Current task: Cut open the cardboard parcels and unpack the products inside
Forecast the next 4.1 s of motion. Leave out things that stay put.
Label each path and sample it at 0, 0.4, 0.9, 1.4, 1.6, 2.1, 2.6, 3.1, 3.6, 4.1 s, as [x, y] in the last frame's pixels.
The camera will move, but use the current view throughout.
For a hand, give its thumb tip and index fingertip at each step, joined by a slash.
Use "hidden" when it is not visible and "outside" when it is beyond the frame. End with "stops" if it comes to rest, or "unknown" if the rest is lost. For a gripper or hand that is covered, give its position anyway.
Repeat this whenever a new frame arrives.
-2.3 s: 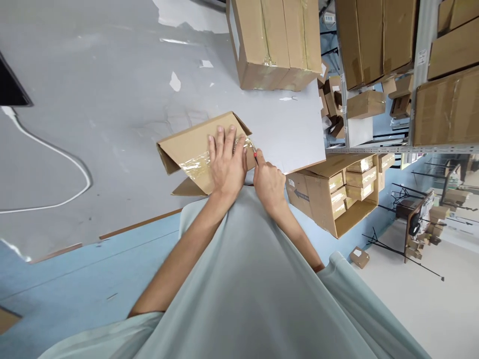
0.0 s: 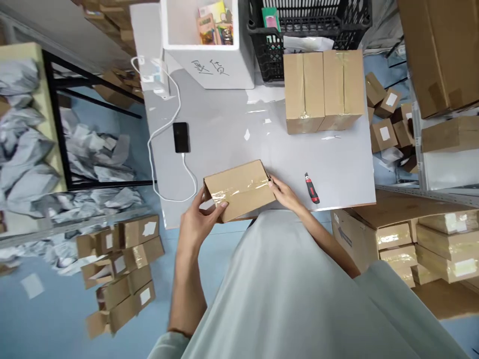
cardboard parcel with white padding: [239, 190] [240, 181] [248, 185] [239, 190] [238, 190] [235, 195] [243, 188] [246, 184] [246, 187] [246, 187]
green and pink product box: hidden hidden hidden [260, 185] [260, 185] [260, 185] [260, 185] [270, 182] [270, 182] [264, 182]
left hand: [228, 202]/[207, 184] [265, 199]/[250, 173] [241, 198]/[247, 191] [250, 208]/[253, 214] [254, 209]/[255, 216] [258, 203]/[254, 207] [245, 200]/[244, 197] [265, 186]/[273, 178] [266, 172]/[268, 169] [276, 187]/[281, 172]
right hand: [268, 181]/[265, 173] [284, 179]/[283, 172] [278, 177]/[276, 163] [267, 148]/[269, 148] [258, 147]/[272, 151] [258, 169]/[261, 169] [272, 194]/[278, 188] [276, 193]/[278, 183] [274, 195]/[275, 187] [275, 195]/[275, 188]

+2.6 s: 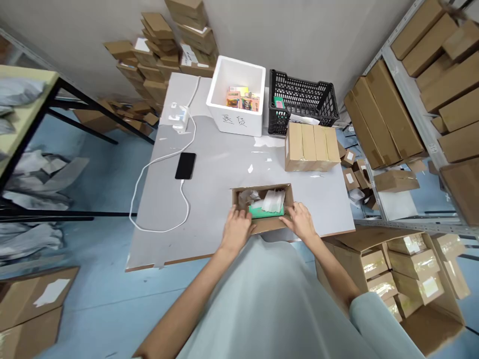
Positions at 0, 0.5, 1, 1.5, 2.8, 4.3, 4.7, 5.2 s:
green and pink product box: [266, 211] [272, 209] [272, 209] [266, 209] [236, 199] [249, 215] [274, 218] [290, 217]
left hand: [253, 223]/[251, 221] [268, 213]/[274, 206] [269, 200]/[270, 198] [276, 214]/[281, 202] [217, 188]/[214, 182] [243, 237]/[244, 210] [265, 236]/[262, 218] [274, 223]/[282, 224]
right hand: [280, 216]/[284, 211] [283, 216]/[284, 207] [280, 218]/[280, 211] [281, 219]/[280, 213] [251, 224]/[263, 192] [257, 218]/[246, 199] [298, 210]/[281, 196] [301, 193]/[291, 182]

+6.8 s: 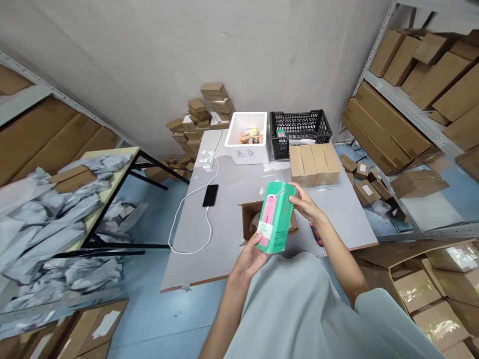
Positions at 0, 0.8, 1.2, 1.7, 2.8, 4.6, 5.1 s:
green and pink product box: [275, 216] [275, 214] [281, 214] [279, 214] [280, 221] [279, 209] [283, 206]
left hand: [264, 232]/[269, 221] [270, 235]/[269, 222] [272, 234]/[272, 217] [276, 234]/[268, 217] [267, 239]/[277, 228] [270, 204]/[270, 197] [282, 213]/[270, 200]
right hand: [287, 197]/[285, 186] [289, 197]/[287, 185] [285, 200]/[289, 188] [286, 198]/[288, 186] [289, 204]/[288, 190] [282, 189]/[283, 196] [299, 186]/[300, 192]

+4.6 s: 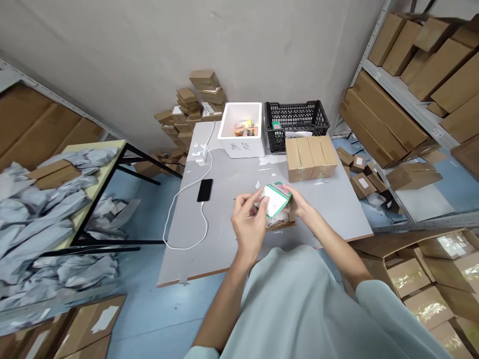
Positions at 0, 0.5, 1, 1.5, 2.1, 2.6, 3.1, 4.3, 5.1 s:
cardboard parcel with white padding: [278, 219] [278, 219] [278, 219] [278, 219] [278, 219] [253, 218] outside outside outside
green and pink product box: [275, 202] [279, 201] [280, 189] [284, 117] [286, 122] stops
left hand: [266, 198]/[265, 190] [278, 206]/[266, 194] [278, 184]/[271, 181] [284, 111]/[277, 110] [230, 210]/[227, 216] [233, 227]/[233, 228] outside unknown
right hand: [278, 182]/[279, 189] [295, 179]/[296, 185] [285, 185]/[289, 182] [290, 107]/[293, 112] [294, 201]/[294, 205] [280, 219]/[281, 217] [148, 348]/[180, 297] outside outside

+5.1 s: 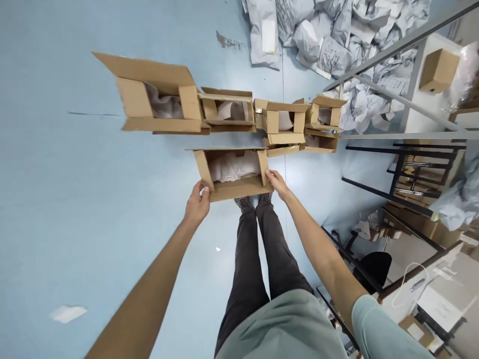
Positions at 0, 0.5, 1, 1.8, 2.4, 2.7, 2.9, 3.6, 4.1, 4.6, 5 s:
cardboard parcel with white padding: [234, 173] [238, 150] [244, 151] [244, 151] [244, 151] hidden hidden hidden hidden hidden hidden
taped cardboard parcel: [409, 349] [409, 349] [409, 349] [409, 349] [409, 349] [409, 349] [409, 349] [409, 349] [410, 349] [411, 353] outside
left hand: [209, 186]/[204, 180] [226, 162]/[217, 158] [239, 204]/[237, 201] outside outside outside outside outside outside outside/[407, 349] outside
right hand: [265, 169]/[265, 172] [260, 155]/[269, 155] [274, 196]/[279, 189] outside outside outside outside outside [408, 351]/[404, 348] [406, 354]/[402, 348] outside

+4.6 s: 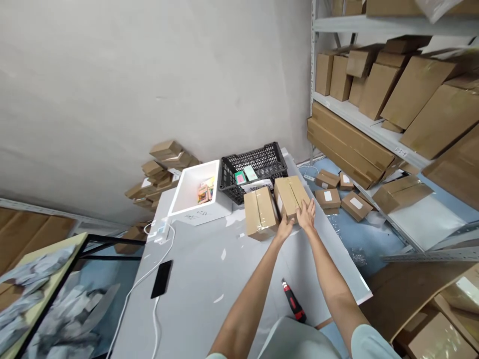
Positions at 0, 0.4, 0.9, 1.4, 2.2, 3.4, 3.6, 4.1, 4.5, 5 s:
taped cardboard parcel: [292, 197] [302, 236] [216, 348] [207, 350] [218, 337] [223, 328] [223, 329] outside [209, 346] [209, 346]
left hand: [299, 212]/[290, 206] [291, 240]/[290, 231] [202, 310]/[211, 306] [179, 339]/[190, 317] outside/[198, 346] outside/[202, 341] outside/[201, 344] outside/[178, 357] outside/[189, 346] outside/[187, 345]
right hand: [297, 207]/[302, 200] [310, 239]/[314, 232] outside outside/[237, 344] [238, 352]/[247, 329] [236, 349]/[250, 324] outside/[249, 333] outside [233, 336]/[241, 348] [234, 338]/[244, 340]

